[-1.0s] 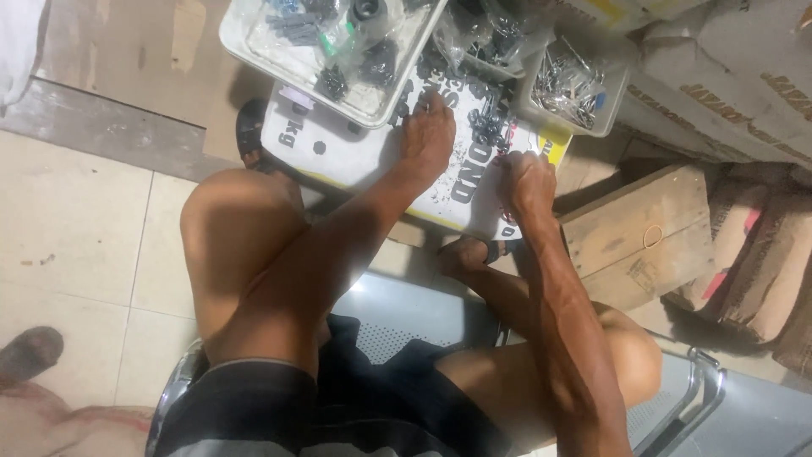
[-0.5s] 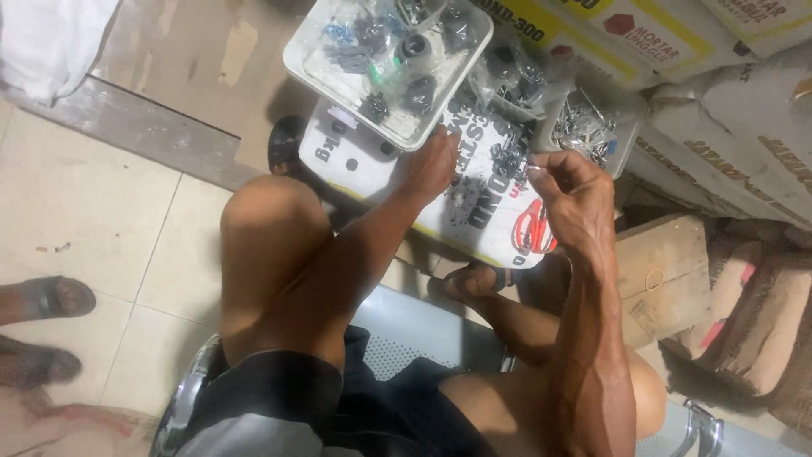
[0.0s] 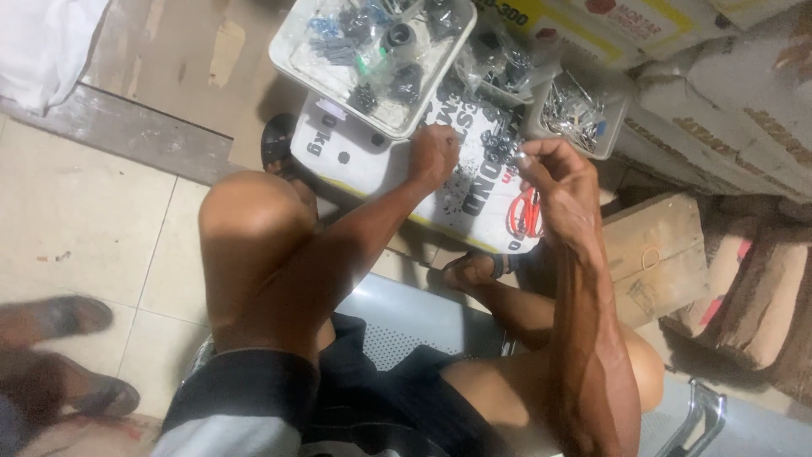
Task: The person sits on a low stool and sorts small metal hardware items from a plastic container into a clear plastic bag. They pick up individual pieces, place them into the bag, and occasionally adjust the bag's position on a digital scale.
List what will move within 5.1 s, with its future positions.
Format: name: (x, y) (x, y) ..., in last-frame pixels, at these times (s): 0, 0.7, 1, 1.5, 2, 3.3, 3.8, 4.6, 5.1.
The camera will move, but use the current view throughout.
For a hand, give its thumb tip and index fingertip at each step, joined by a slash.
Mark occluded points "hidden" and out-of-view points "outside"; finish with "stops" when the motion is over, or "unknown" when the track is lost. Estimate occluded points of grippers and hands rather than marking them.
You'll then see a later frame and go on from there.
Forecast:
small shiny metal piece: (520, 154) (541, 143) (532, 148) (520, 155) hidden hidden hidden hidden hidden
small shiny metal piece: hidden hidden hidden hidden hidden (529, 144) (522, 144) (510, 144) (524, 133)
left hand: (453, 137)/(452, 147) (506, 141)/(507, 134) (506, 148)/(509, 142) (489, 165)/(487, 158) (441, 187)/(440, 157) (489, 136)/(494, 133) (493, 136)/(497, 132) (481, 137)/(490, 132) (514, 127)/(521, 128)
right hand: (522, 160)/(523, 153) (544, 145)/(533, 136) (533, 153)/(523, 143) (523, 159)/(521, 154) (516, 189)/(524, 175) (535, 144)/(531, 138) (525, 145)/(521, 138) (513, 142)/(508, 137) (525, 131)/(531, 116)

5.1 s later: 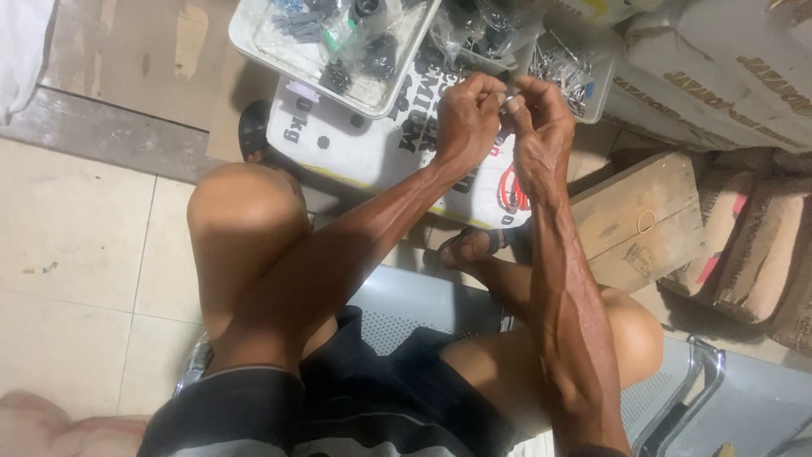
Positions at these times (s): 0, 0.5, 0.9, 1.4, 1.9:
small shiny metal piece: (509, 100) (511, 137) (508, 142) hidden hidden
left hand: (498, 95)/(506, 95) (482, 179)/(471, 171) (453, 192)/(452, 180) (456, 180)/(457, 157) (429, 151)/(413, 105)
right hand: (509, 98)/(515, 81) (503, 144)/(503, 138) (505, 148)/(494, 139) (509, 138)/(506, 111) (508, 123)/(505, 117)

